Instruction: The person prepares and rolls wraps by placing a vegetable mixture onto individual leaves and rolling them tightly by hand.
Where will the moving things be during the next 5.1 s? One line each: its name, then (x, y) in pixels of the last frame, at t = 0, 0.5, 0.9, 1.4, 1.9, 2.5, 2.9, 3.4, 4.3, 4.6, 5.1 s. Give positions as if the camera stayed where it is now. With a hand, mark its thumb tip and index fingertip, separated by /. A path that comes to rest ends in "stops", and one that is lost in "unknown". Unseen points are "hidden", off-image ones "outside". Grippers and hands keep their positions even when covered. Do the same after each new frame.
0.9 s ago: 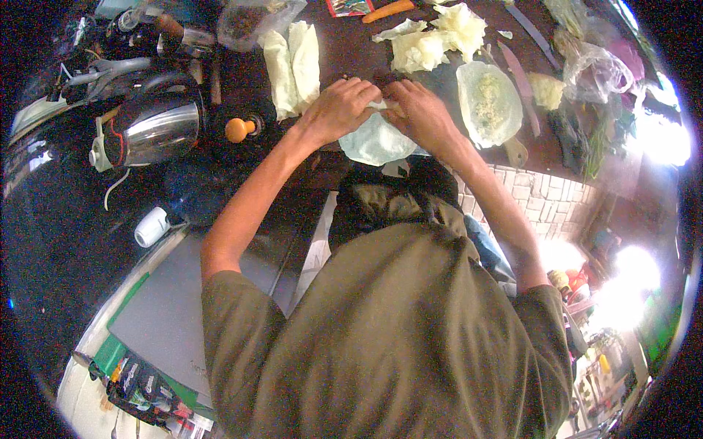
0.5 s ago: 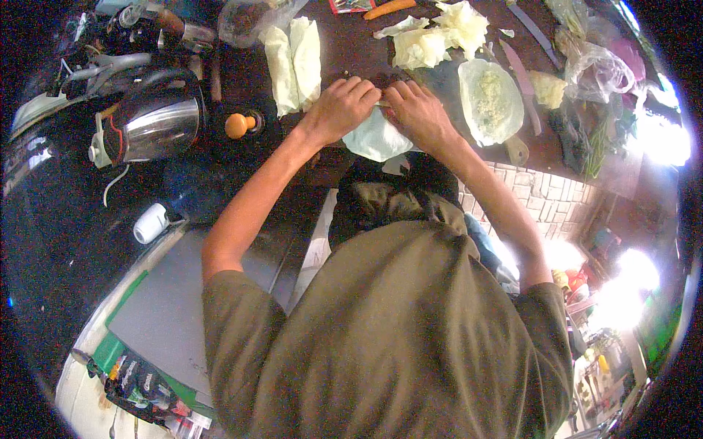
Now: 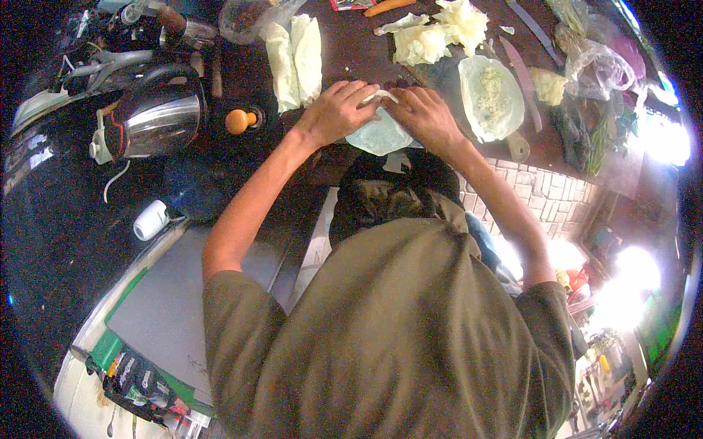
pale green cabbage leaf wrap: (379, 123) (381, 124) (383, 125) (384, 121) (383, 122) (387, 120) (385, 123) (383, 120) (379, 109) (381, 116) (376, 117)
left hand: (370, 112)/(375, 102) (374, 104)/(379, 94) (366, 115)/(381, 101) (349, 122)/(366, 108) (360, 118)/(366, 106) (355, 122)/(371, 110) (366, 127)/(370, 109) (356, 128)/(366, 114) (351, 114)/(363, 98) (347, 128)/(362, 116) (361, 120)/(371, 100)
right hand: (400, 118)/(385, 99) (395, 110)/(393, 95) (408, 122)/(392, 100) (426, 132)/(406, 112) (408, 122)/(408, 110) (416, 127)/(404, 110) (409, 126)/(407, 112) (409, 131)/(405, 116) (411, 123)/(401, 106) (397, 132)/(398, 114) (386, 127)/(384, 104)

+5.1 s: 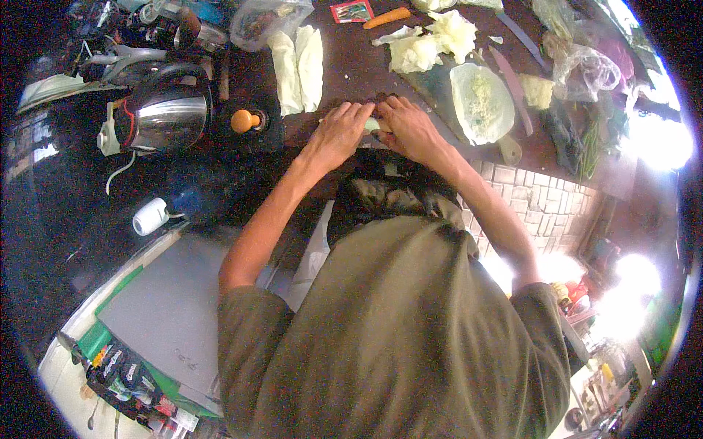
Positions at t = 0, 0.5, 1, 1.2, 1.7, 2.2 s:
pale green cabbage leaf wrap: (372, 124) (367, 121) (360, 92) (358, 96) (337, 103) (382, 136)
left hand: (358, 127)/(368, 107) (357, 121)/(360, 95) (349, 94)/(356, 97) (355, 88)/(373, 90) (331, 84)/(350, 92) (394, 130)/(396, 135)
right hand: (382, 134)/(380, 112) (378, 136)/(377, 122) (372, 116)/(371, 113) (363, 114)/(359, 111) (387, 118)/(377, 125) (372, 100)/(360, 118)

